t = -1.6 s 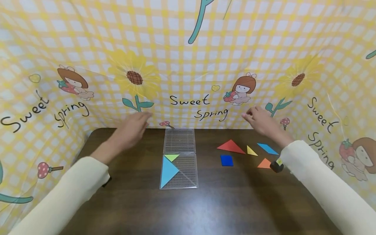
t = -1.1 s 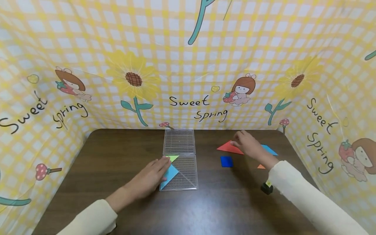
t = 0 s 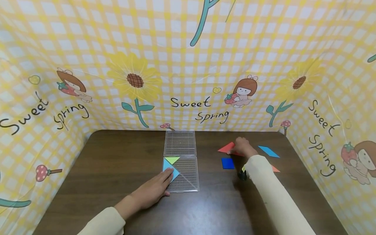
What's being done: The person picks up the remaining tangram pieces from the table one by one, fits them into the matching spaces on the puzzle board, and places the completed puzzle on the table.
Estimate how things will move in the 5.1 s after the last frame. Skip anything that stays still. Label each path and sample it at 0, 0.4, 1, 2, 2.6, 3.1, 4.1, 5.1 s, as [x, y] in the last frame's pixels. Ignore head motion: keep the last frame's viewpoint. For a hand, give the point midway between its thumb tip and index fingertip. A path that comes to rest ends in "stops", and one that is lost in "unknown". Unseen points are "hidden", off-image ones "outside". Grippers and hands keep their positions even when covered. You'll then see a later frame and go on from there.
large red triangle tangram piece: [230, 149] [231, 147] [231, 145] [224, 143] [216, 147] [209, 152] [195, 162] [185, 175]
right hand: [224, 149] [227, 145] [229, 140] [221, 138] [213, 141] [206, 146] [194, 156] [183, 168]

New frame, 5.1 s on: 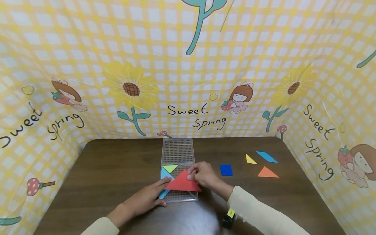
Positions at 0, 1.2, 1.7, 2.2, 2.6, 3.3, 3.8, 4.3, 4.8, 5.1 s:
large red triangle tangram piece: [183, 183] [179, 193] stops
right hand: [182, 175] [175, 185] [174, 187] [174, 187] [173, 187] [174, 187] [195, 167] [237, 147] [256, 151] [255, 153]

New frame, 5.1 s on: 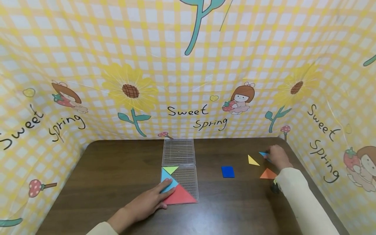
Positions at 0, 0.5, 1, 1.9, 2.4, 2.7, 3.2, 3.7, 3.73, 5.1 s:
light blue parallelogram tangram piece: [265, 155] [265, 155] [265, 154] [234, 148] [225, 151] [220, 153] [212, 154] [204, 158] [203, 159] [192, 181]
right hand: [258, 154] [259, 157] [255, 149] [228, 142] [218, 145] [214, 145] [207, 147] [198, 152] [198, 153] [184, 173]

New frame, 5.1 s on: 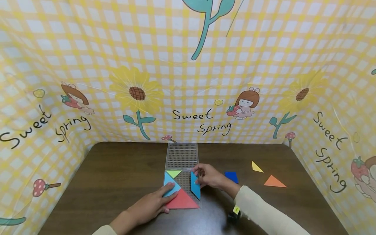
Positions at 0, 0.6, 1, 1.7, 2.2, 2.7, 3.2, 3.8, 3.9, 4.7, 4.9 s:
dark blue square tangram piece: [231, 177] [231, 177] [231, 177] [231, 177] [231, 177] [231, 177] [231, 177] [231, 176] [232, 176] [224, 168] [220, 165]
right hand: [187, 176] [185, 179] [185, 180] [185, 182] [185, 183] [186, 181] [218, 174] [223, 175] [224, 175] [219, 163] [215, 160]

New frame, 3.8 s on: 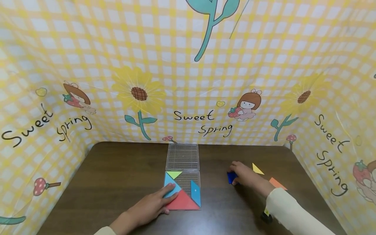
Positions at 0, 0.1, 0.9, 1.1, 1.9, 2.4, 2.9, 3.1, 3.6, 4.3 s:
dark blue square tangram piece: [232, 178] [233, 178] [225, 170] [221, 166] [200, 167] [189, 172] [184, 176] [183, 177] stops
right hand: [223, 177] [224, 176] [220, 164] [216, 161] [196, 161] [185, 166] [179, 170] [178, 171] stops

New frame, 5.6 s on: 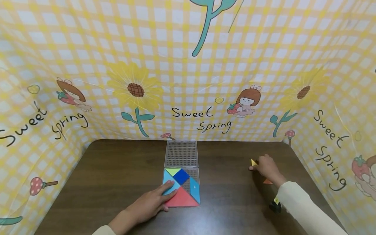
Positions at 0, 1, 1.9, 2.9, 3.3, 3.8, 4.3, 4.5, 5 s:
small yellow triangle tangram piece: [254, 164] [252, 164] [232, 156] [222, 155] [214, 157] [203, 165] [191, 179] [188, 182] [187, 185]
right hand: [246, 167] [244, 162] [227, 152] [216, 152] [209, 153] [198, 161] [185, 173] [183, 176] [181, 178]

